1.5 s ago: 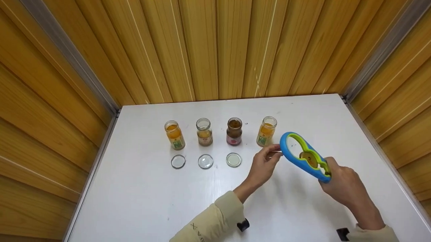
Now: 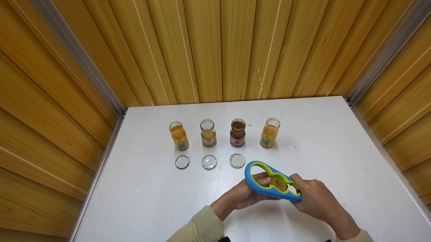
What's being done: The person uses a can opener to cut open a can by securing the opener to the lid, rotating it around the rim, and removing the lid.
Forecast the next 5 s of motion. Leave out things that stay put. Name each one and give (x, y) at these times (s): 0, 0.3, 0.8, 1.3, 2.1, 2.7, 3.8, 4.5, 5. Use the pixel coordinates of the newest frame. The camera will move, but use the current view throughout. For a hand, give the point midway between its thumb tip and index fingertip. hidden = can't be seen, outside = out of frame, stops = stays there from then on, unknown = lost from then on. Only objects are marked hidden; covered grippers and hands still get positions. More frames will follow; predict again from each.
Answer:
blue and green jar opener: (273, 182) (271, 182) (274, 183) (284, 177) (314, 159) (333, 148) (342, 148) (336, 156) (336, 160)
gold metal jar lid: (278, 184) (277, 184) (277, 187) (267, 189) (261, 171) (267, 153) (273, 155) (270, 159) (271, 162)
left hand: (281, 178) (280, 179) (280, 182) (274, 184) (267, 165) (276, 154) (280, 155) (276, 161) (277, 164)
right hand: (292, 193) (290, 194) (291, 194) (301, 188) (327, 174) (345, 165) (350, 168) (348, 175) (349, 177)

